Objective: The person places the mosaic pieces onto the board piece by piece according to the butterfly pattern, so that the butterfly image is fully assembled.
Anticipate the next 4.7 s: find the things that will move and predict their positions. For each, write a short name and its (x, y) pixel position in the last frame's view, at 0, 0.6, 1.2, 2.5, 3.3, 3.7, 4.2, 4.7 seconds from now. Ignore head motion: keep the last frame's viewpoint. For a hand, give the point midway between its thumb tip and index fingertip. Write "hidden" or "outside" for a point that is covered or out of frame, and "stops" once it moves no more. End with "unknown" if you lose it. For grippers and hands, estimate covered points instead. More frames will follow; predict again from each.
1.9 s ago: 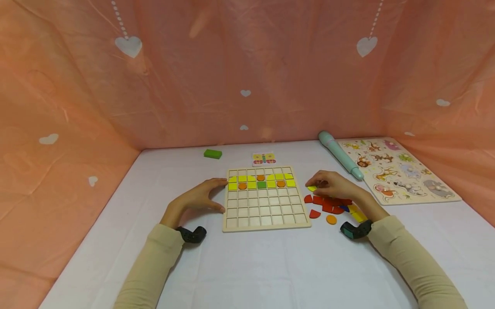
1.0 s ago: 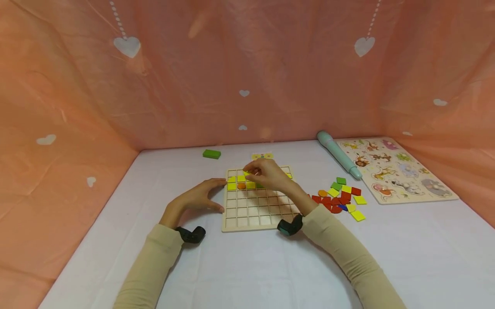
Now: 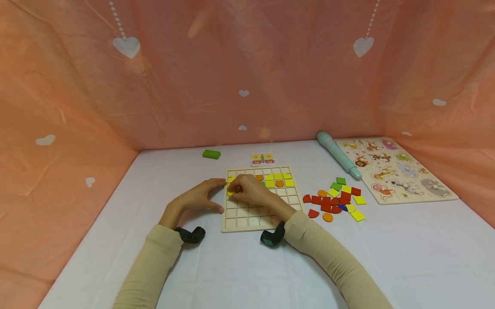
yellow square tile: (333, 192) (333, 192) (333, 192) (333, 192) (332, 193) (326, 180) (267, 170) (241, 187)
right hand: (225, 195) (225, 194) (226, 189) (331, 186) (327, 193) (321, 181) (262, 171) (236, 187)

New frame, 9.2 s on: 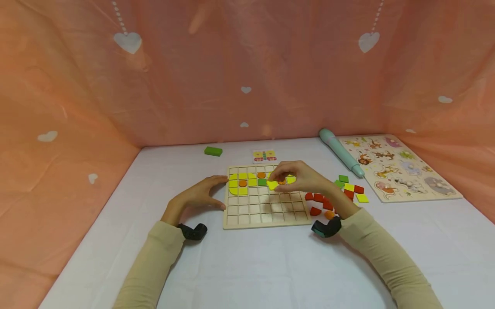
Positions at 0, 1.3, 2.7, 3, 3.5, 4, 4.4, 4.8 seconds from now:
yellow square tile: (273, 185) (252, 190) stops
green square tile: (340, 184) (340, 184) (340, 184) (340, 184) (340, 184) (338, 183) (333, 179) (298, 169)
right hand: (271, 187) (248, 191) (253, 177) (288, 162) (333, 171) (333, 182) (328, 179) (292, 170)

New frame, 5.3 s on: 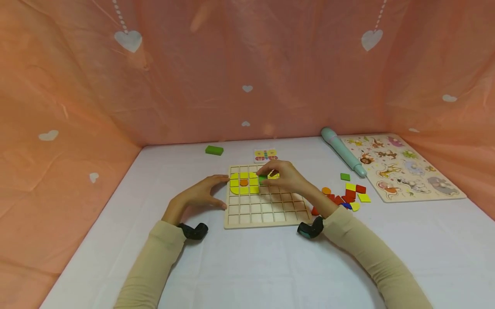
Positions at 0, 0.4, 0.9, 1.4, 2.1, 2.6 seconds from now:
right hand: (257, 179) (258, 188) (258, 190) (261, 188) (261, 190) (268, 172)

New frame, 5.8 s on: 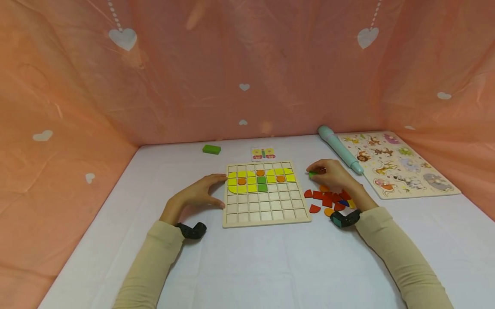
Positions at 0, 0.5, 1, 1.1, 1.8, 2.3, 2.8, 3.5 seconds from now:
yellow square tile: (348, 185) (348, 185) (348, 185) (348, 185) (345, 184) (302, 167) (275, 185) (272, 187)
right hand: (307, 174) (308, 174) (331, 175) (338, 177) (341, 183) (299, 169) (271, 185) (268, 188)

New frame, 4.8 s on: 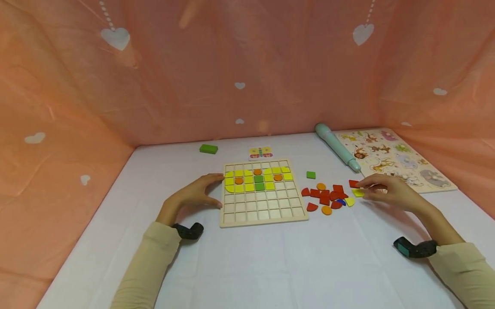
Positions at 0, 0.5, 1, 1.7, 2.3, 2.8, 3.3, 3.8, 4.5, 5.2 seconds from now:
yellow square tile: (358, 193) (357, 193) (356, 192) (285, 180) (279, 185) stops
right hand: (358, 192) (353, 195) (352, 193) (280, 182) (275, 186) (282, 177) (335, 188) (346, 202) stops

